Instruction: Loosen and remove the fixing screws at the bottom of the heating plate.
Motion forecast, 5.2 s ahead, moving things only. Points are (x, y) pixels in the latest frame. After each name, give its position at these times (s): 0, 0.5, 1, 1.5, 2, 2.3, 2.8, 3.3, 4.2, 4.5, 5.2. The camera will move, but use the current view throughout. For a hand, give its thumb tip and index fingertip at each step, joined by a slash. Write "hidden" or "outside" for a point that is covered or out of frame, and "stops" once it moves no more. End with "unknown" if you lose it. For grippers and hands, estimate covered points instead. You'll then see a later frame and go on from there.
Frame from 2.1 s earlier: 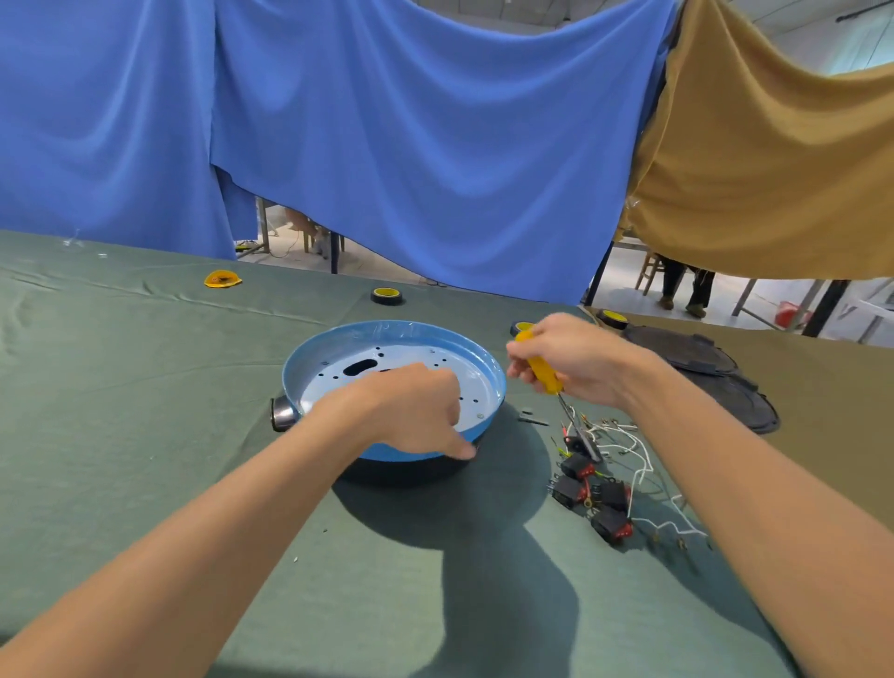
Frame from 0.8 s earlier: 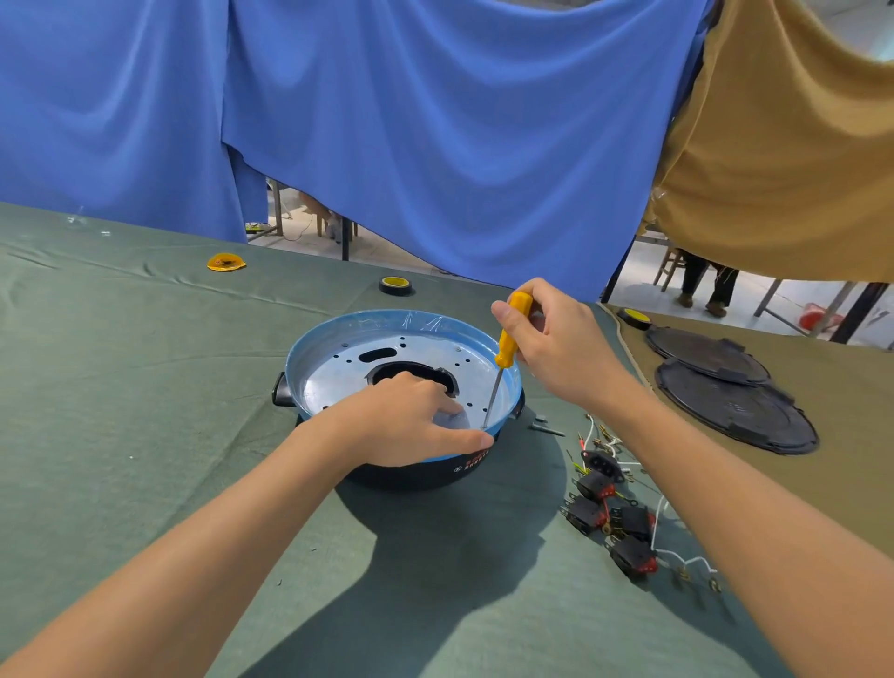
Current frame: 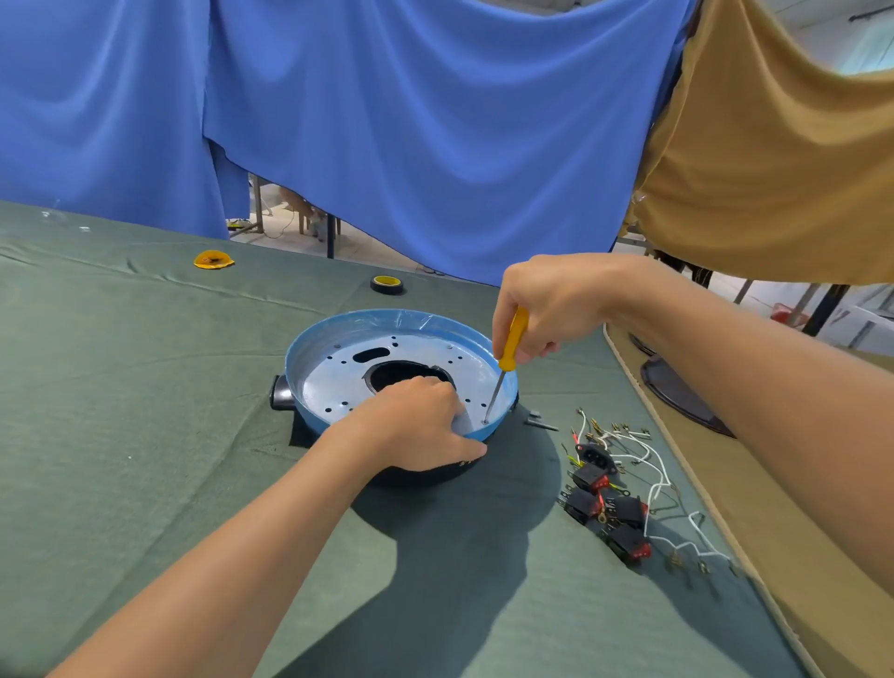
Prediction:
left hand: (486, 442)/(437, 435) (491, 435)/(447, 427) (492, 430)/(453, 419) (495, 434)/(461, 418) (494, 435)/(455, 419) stops
right hand: (510, 354)/(498, 357) (503, 355)/(524, 356) (492, 356)/(522, 358) (491, 364)/(520, 352) (514, 355)/(539, 362) (493, 357)/(508, 359) (473, 322)/(521, 353) (503, 360)/(505, 353) (505, 361)/(498, 353) (491, 332)/(539, 339) (469, 331)/(513, 333)

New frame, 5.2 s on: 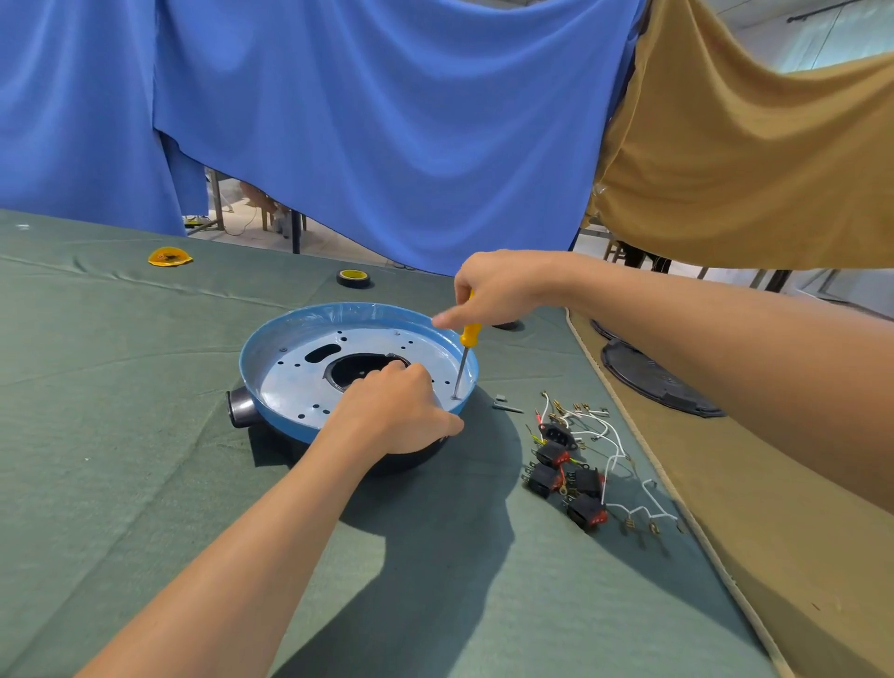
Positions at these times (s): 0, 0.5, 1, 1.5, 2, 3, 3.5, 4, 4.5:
right hand: (432, 319)/(475, 320) (438, 307)/(490, 313) (442, 313)/(488, 316) (455, 321)/(471, 316) (435, 310)/(480, 314) (453, 313)/(465, 307) (437, 303)/(480, 314) (454, 307)/(482, 314) (450, 315)/(476, 311)

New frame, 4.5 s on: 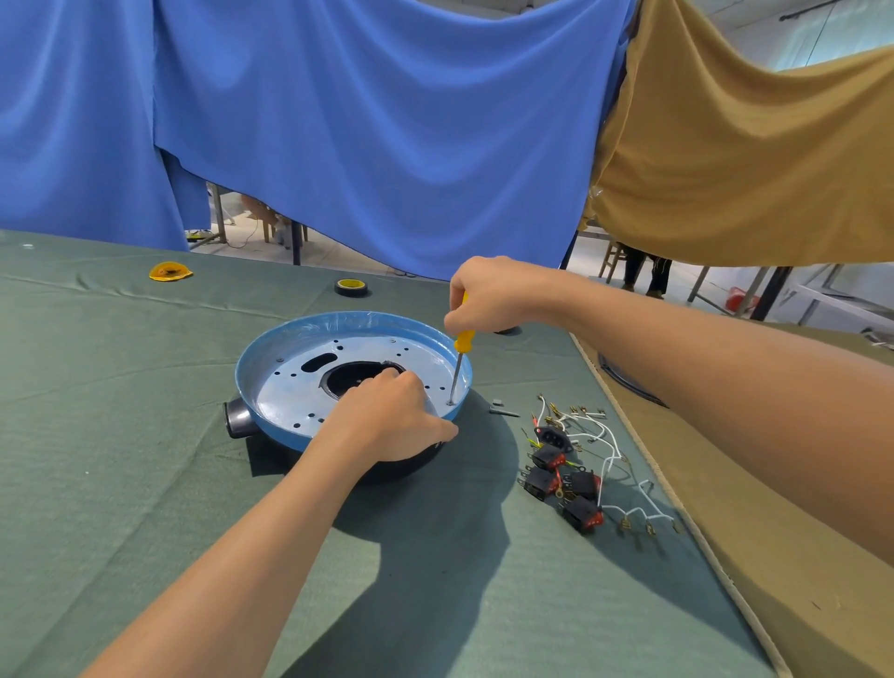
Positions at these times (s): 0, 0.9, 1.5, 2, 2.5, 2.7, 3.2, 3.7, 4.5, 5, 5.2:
right hand: (442, 321)/(468, 317) (426, 316)/(473, 322) (452, 321)/(466, 313) (441, 322)/(463, 321) (427, 312)/(471, 320) (451, 322)/(463, 317) (433, 314)/(480, 319) (439, 317)/(483, 320) (433, 330)/(482, 336) (431, 332)/(465, 333) (442, 325)/(481, 332)

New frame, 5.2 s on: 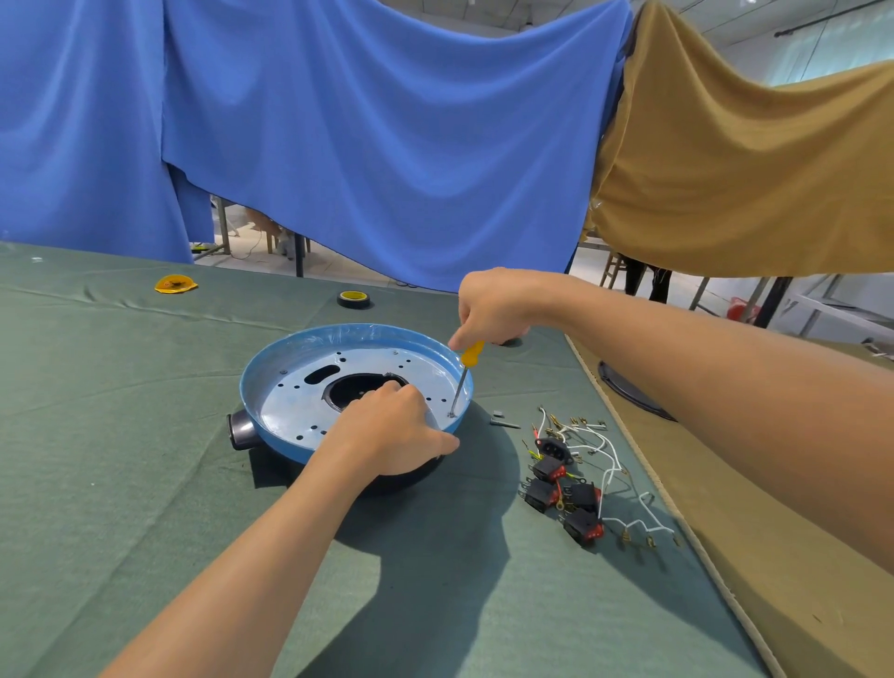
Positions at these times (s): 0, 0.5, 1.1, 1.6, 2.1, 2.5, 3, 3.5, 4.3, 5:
right hand: (444, 338)/(481, 344) (452, 339)/(468, 341) (429, 325)/(479, 332) (446, 331)/(479, 336) (444, 325)/(496, 348) (438, 320)/(488, 335) (429, 323)/(482, 336) (444, 322)/(478, 339) (432, 308)/(487, 322) (435, 327)/(479, 333)

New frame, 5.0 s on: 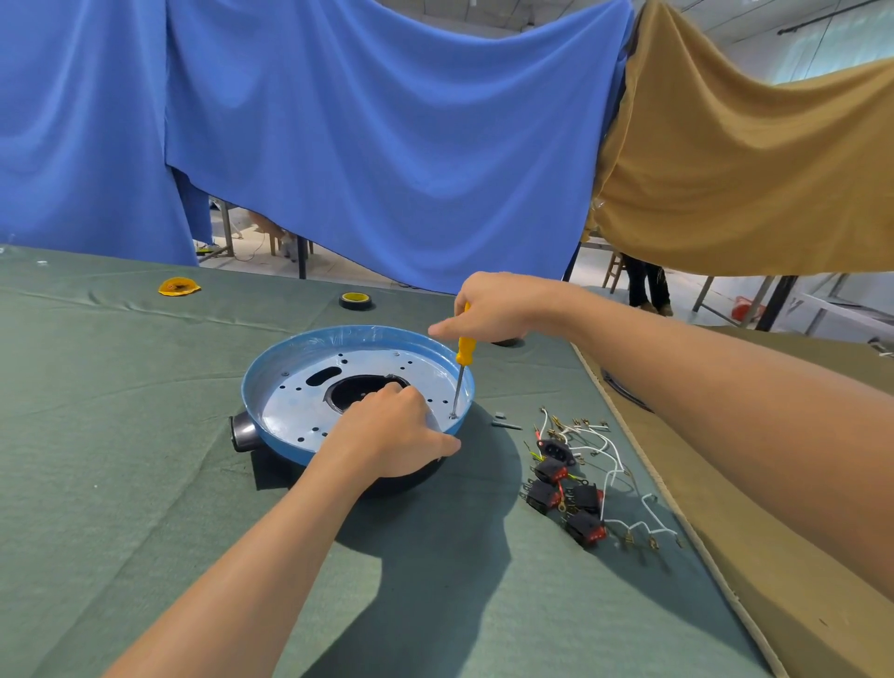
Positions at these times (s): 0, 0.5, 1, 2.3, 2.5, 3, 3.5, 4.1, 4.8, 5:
yellow-handled screwdriver: (465, 354) (469, 354) (466, 354) (464, 354) (471, 353) (495, 318) (507, 419) (506, 428) (508, 422) (511, 422)
left hand: (460, 437)/(415, 435) (460, 437)/(420, 439) (460, 438)/(414, 437) (443, 411)/(450, 415) (448, 411)/(455, 416) (452, 404)/(451, 413) (449, 405)/(457, 409) (451, 403)/(460, 406) (453, 399)/(457, 403) (450, 402)/(451, 408)
right hand: (436, 328)/(479, 334) (443, 324)/(485, 332) (456, 329)/(462, 336) (455, 335)/(451, 331) (440, 323)/(482, 334) (483, 296)/(501, 303) (472, 390)/(480, 385) (477, 392)/(477, 386) (470, 391)/(475, 384) (470, 390)/(473, 382)

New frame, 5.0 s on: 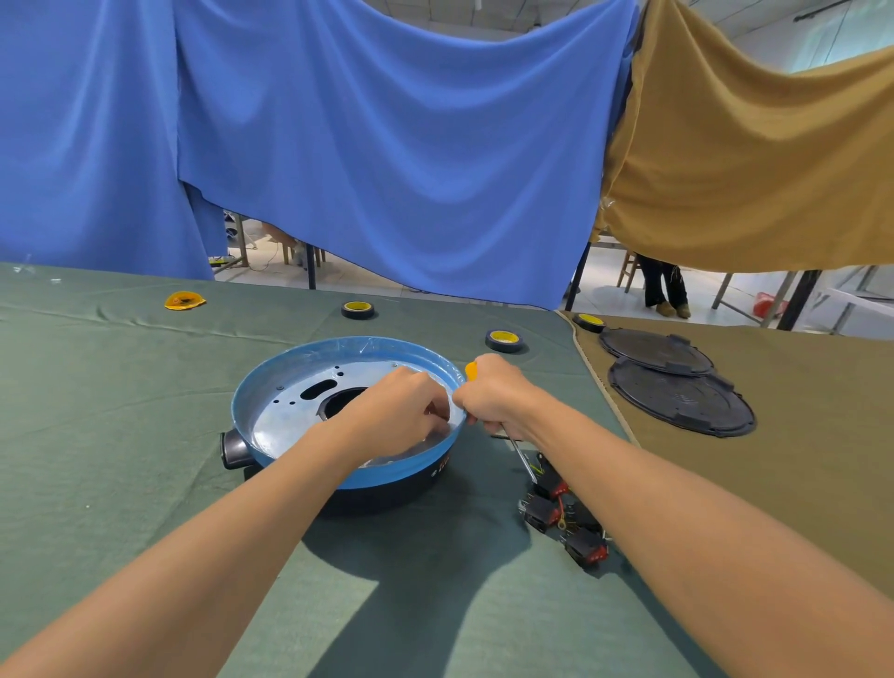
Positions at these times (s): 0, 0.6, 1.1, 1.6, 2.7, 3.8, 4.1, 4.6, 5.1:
blue and black round cooker base: (349, 419) (349, 419) (350, 419) (350, 419) (349, 389) (332, 410) (332, 413) (327, 410) (321, 409)
yellow-handled screwdriver: (508, 435) (530, 396) (532, 396) (504, 422) (492, 418) (466, 328) (444, 346) (427, 356) (418, 369)
long metal screw: hidden (461, 368) hidden hidden hidden (483, 443) stops
left hand: (445, 414)/(446, 420) (449, 356)/(444, 365) (485, 368)/(469, 367) (465, 396)/(433, 410) (399, 409)/(363, 390) (384, 469)/(371, 440) (400, 456)/(379, 429) (401, 447)/(376, 436) (397, 445)/(377, 437)
right hand: (466, 401)/(469, 393) (474, 370)/(475, 375) (487, 409)/(492, 410) (495, 435)/(498, 426) (476, 431)/(491, 437) (451, 255)/(475, 321) (420, 280)/(451, 337) (395, 300)/(439, 339) (390, 329)/(432, 349)

